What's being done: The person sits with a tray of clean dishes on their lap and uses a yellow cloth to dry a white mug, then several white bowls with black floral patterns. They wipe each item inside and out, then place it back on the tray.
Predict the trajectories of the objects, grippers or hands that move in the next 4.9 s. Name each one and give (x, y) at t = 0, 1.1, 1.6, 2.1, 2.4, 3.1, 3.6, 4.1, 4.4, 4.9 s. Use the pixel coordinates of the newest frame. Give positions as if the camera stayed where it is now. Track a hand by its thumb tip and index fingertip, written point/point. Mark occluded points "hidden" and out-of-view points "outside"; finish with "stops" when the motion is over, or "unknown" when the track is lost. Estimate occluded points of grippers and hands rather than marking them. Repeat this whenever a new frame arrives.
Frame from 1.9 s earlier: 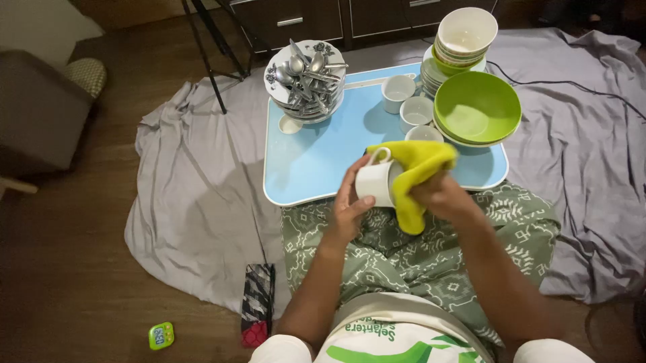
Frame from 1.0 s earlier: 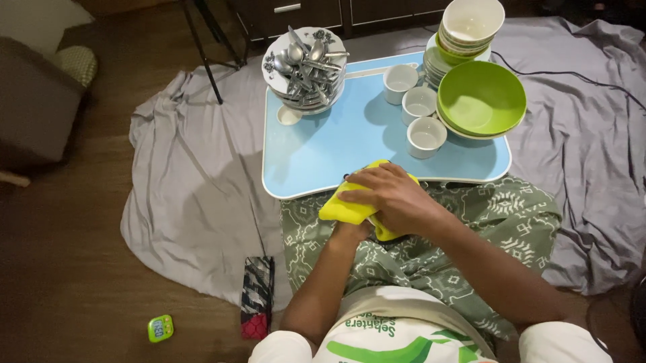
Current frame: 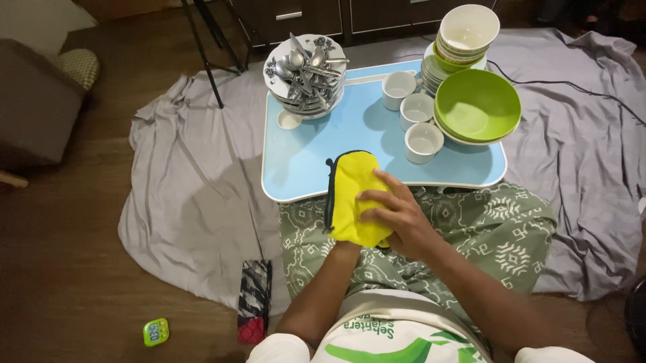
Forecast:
white mug: hidden (356, 190) (359, 198) (358, 195) (377, 196) (397, 204) (405, 200) (401, 181) (384, 167) (379, 123)
yellow cloth with dark trim: (356, 198) (379, 187) (379, 203) (381, 201) (398, 197) (417, 193) (425, 184) (435, 177) (436, 181) (449, 199)
left hand: (351, 173)/(369, 171) (342, 185)/(350, 175) (352, 186)/(359, 180) (351, 182)/(361, 178) (366, 180)/(374, 171) (393, 204)/(372, 194) (400, 196)/(377, 196) (396, 189)/(372, 193) (382, 177)/(359, 185) (387, 133)/(366, 146)
right hand: (372, 217)/(358, 219) (374, 219)/(372, 207) (367, 234)/(371, 218) (373, 221)/(379, 218) (396, 203)/(398, 197) (425, 197)/(417, 192) (434, 184)/(425, 182) (450, 177)/(440, 175) (447, 179)/(444, 176) (465, 191)/(462, 193)

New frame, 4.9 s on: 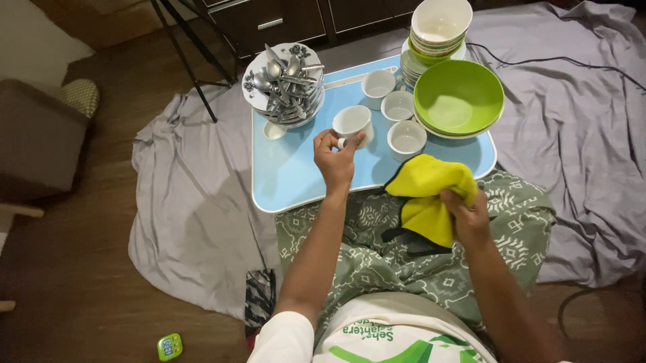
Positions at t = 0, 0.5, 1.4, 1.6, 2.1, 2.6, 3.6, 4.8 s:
yellow cloth with dark trim: (430, 197) (443, 199) (390, 156) (357, 154) (312, 152) (302, 148) stops
left hand: (361, 136)/(342, 151) (367, 127)/(352, 143) (372, 142)/(370, 140) (347, 153)/(353, 148) (267, 161)/(269, 156) (285, 72)/(257, 74) (290, 91)/(261, 73) (268, 96)/(268, 102)
right hand: (440, 189)/(438, 191) (463, 191)/(465, 182) (388, 156)/(387, 145) (351, 162)/(352, 145) (307, 189)/(307, 172) (298, 181)/(302, 170) (304, 176)/(308, 170) (306, 171)/(308, 169)

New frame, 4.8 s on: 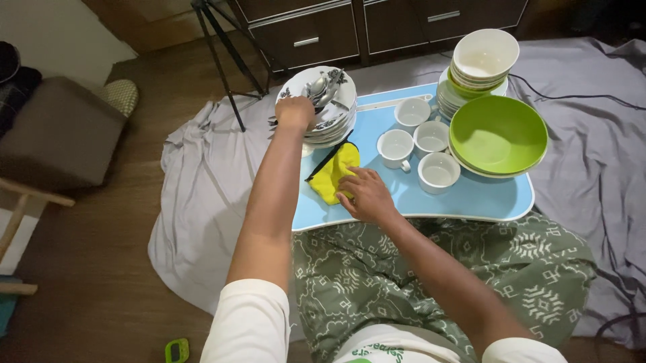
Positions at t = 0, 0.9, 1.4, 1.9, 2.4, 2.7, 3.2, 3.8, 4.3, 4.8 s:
bunch of metal cutlery: (313, 99) (305, 103) (301, 105) (292, 98) (369, 88) (471, 109) (485, 132) (490, 136) (480, 142) (480, 142)
left hand: (304, 114)/(304, 119) (294, 125)/(289, 118) (287, 129)/(283, 114) (272, 123)/(273, 107) (338, 121)/(350, 105) (422, 137)/(448, 114) (467, 139)/(460, 143) (468, 148)/(467, 136) (363, 97)/(372, 67) (272, 112)/(271, 110)

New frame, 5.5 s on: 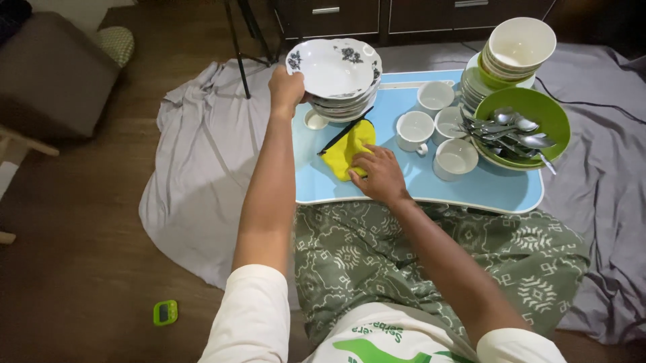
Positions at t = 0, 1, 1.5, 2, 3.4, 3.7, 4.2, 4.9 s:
yellow cloth with dark trim: (347, 148) (347, 148) (358, 143) (327, 134) (310, 191) (313, 189) (325, 165) (340, 164)
white bowl with black floral pattern: (333, 68) (169, 198) (184, 204) (279, 160) (282, 158) (296, 156) (307, 173) (344, 182)
left hand: (300, 75)/(293, 73) (167, 228)/(149, 219) (182, 228)/(169, 221) (262, 192)/(256, 173) (269, 197)/(265, 183) (258, 189)/(275, 184) (265, 189)/(280, 182) (298, 190)/(302, 185)
right hand: (348, 172)/(353, 166) (357, 169)/(358, 152) (364, 167)/(365, 154) (325, 144)/(324, 125) (333, 164)/(318, 137) (304, 214)/(287, 187) (348, 128)/(328, 113) (338, 197)/(337, 185)

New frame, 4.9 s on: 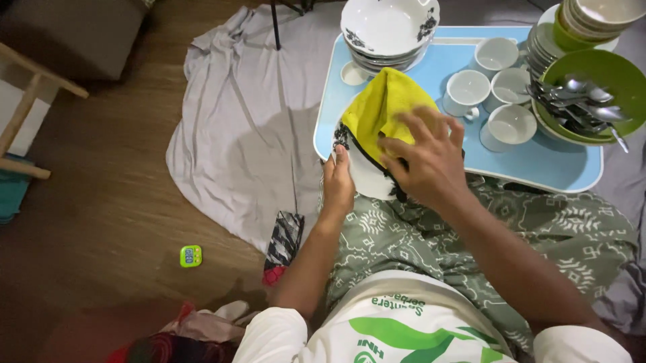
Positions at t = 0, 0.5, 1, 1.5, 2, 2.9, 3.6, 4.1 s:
yellow cloth with dark trim: (389, 121) (430, 175) (397, 167) (428, 138) (417, 167) (404, 161) (430, 158) (416, 142)
white bowl with black floral pattern: (384, 144) (374, 139) (385, 145) (407, 157) (381, 146) (406, 145) (397, 140) (415, 170)
left hand: (337, 147)/(338, 144) (323, 154)/(338, 147) (335, 160)/(352, 154) (359, 166)/(372, 145) (323, 157)/(350, 164) (342, 144)/(373, 140) (354, 145)/(352, 140) (364, 163)/(371, 160)
right hand: (381, 157)/(380, 144) (481, 155)/(435, 131) (419, 122)/(406, 88) (375, 151)/(405, 107) (394, 199)/(379, 178) (377, 191)/(362, 174) (385, 176)/(389, 149) (380, 155)/(371, 117)

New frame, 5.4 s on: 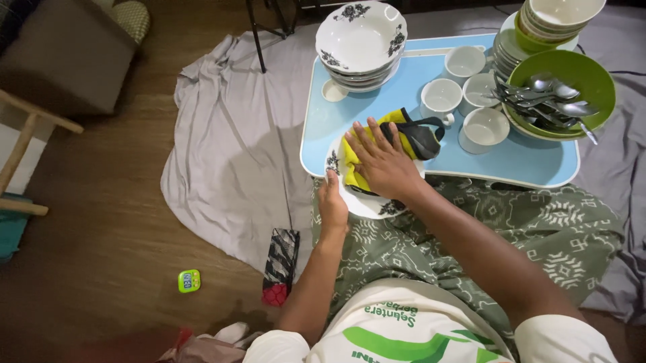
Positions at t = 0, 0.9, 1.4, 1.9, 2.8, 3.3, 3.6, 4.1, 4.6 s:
yellow cloth with dark trim: (388, 149) (380, 147) (374, 137) (367, 132) (377, 151) (447, 202) (447, 207) (449, 237) (456, 243)
white bowl with black floral pattern: (374, 170) (356, 151) (353, 139) (347, 137) stops
left hand: (332, 167)/(343, 161) (321, 154)/(329, 153) (317, 152)/(322, 151) (317, 147)/(319, 154) (309, 146)/(311, 149) (316, 114)/(307, 107) (342, 64)/(323, 66) (341, 59)/(312, 59) (330, 65)/(325, 67)
right hand: (354, 166)/(347, 136) (359, 171)/(357, 158) (373, 156)/(367, 145) (362, 162)/(361, 145) (404, 163)/(391, 145) (463, 195)/(460, 172) (469, 212)/(474, 191) (473, 230)/(467, 222) (483, 237)/(477, 226)

